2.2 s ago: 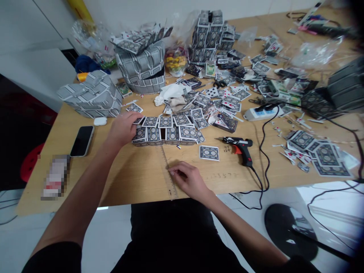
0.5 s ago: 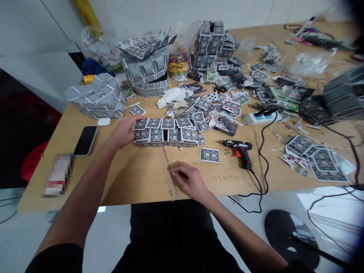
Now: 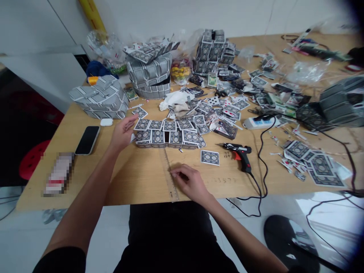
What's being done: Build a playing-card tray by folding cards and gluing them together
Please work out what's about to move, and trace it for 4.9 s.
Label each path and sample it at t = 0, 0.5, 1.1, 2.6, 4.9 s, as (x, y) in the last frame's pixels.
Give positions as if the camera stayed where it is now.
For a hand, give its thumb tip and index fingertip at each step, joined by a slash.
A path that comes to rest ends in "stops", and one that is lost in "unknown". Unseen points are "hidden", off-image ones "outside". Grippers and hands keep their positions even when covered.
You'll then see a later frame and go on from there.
four of clubs playing card: (133, 137) (128, 135) (121, 141) (123, 139) (126, 140)
left hand: (135, 131)/(139, 118) (132, 134)/(135, 126) (136, 133)/(143, 125) (125, 144)/(119, 137) unknown

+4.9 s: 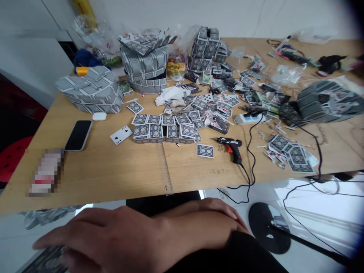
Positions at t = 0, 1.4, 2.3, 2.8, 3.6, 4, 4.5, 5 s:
three of clubs card with dark patterned back: hidden (122, 213) (179, 163) (176, 163) stops

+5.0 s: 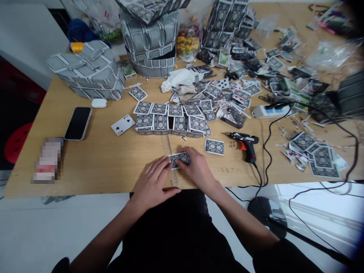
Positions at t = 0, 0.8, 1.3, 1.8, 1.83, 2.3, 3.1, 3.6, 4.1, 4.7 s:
left hand: (180, 189)/(174, 165) (180, 189)/(174, 166) (179, 189)/(175, 165) (180, 190)/(174, 165) (180, 190)/(174, 165) (180, 189)/(174, 165) (179, 190)/(174, 165) (175, 183)/(174, 167) (172, 180)/(174, 167) (171, 178)/(174, 167)
right hand: (178, 160)/(178, 153) (178, 160)/(179, 153) (179, 160)/(178, 153) (179, 160)/(178, 154) (179, 160)/(178, 154) (178, 160)/(178, 154) (179, 160)/(178, 154) (179, 159)/(179, 153) (183, 147)/(179, 154) (185, 144)/(175, 154)

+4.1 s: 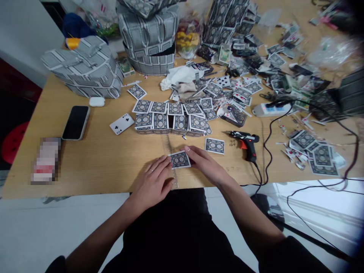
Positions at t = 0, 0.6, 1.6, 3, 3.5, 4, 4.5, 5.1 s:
three of clubs card with dark patterned back: (180, 159) (175, 160) (175, 160) (169, 162) (169, 162) (171, 162) (173, 162) (174, 159)
clear plastic ruler: (171, 161) (170, 161) (170, 161) (167, 153) (168, 152) (170, 161) stops
right hand: (183, 147)/(179, 153) (186, 144)/(175, 154) (179, 148)/(173, 157) (177, 174)/(172, 163) (177, 177)/(172, 166) (180, 158)/(173, 156) (174, 158)/(170, 151) (171, 169)/(173, 154)

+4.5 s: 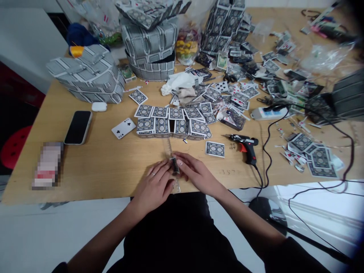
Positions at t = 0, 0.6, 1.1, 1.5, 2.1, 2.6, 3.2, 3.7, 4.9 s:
three of clubs card with dark patterned back: (175, 165) (176, 163) (185, 165) (174, 173) (173, 183) (174, 187) (172, 186) (172, 181) (195, 158)
left hand: (173, 181)/(176, 171) (172, 181)/(175, 166) (171, 181)/(171, 162) (163, 179)/(167, 177) (167, 177)/(168, 172) (167, 177)/(170, 174) (166, 178)/(171, 175) (167, 180)/(168, 176) (182, 169)/(184, 160)
right hand: (176, 161)/(172, 155) (174, 172)/(174, 157) (195, 155)/(184, 153) (184, 158)/(171, 167) (174, 177)/(173, 171) (174, 177)/(175, 174) (174, 179)/(175, 177) (173, 183)/(175, 173) (208, 159)/(205, 152)

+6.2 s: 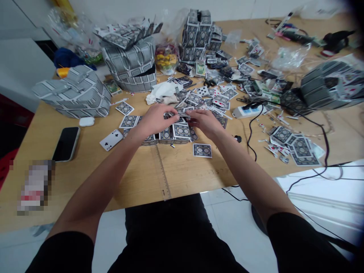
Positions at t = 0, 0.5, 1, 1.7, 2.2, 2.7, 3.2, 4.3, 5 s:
left hand: (178, 117)/(179, 115) (177, 122)/(178, 117) stops
right hand: (185, 112)/(186, 115) (184, 117)/(183, 114) (183, 118)/(183, 115) (183, 118)/(182, 114) (183, 119)/(182, 115) (184, 118)/(181, 115) (183, 118)/(184, 116) (182, 122)/(188, 126) (180, 115)/(187, 122)

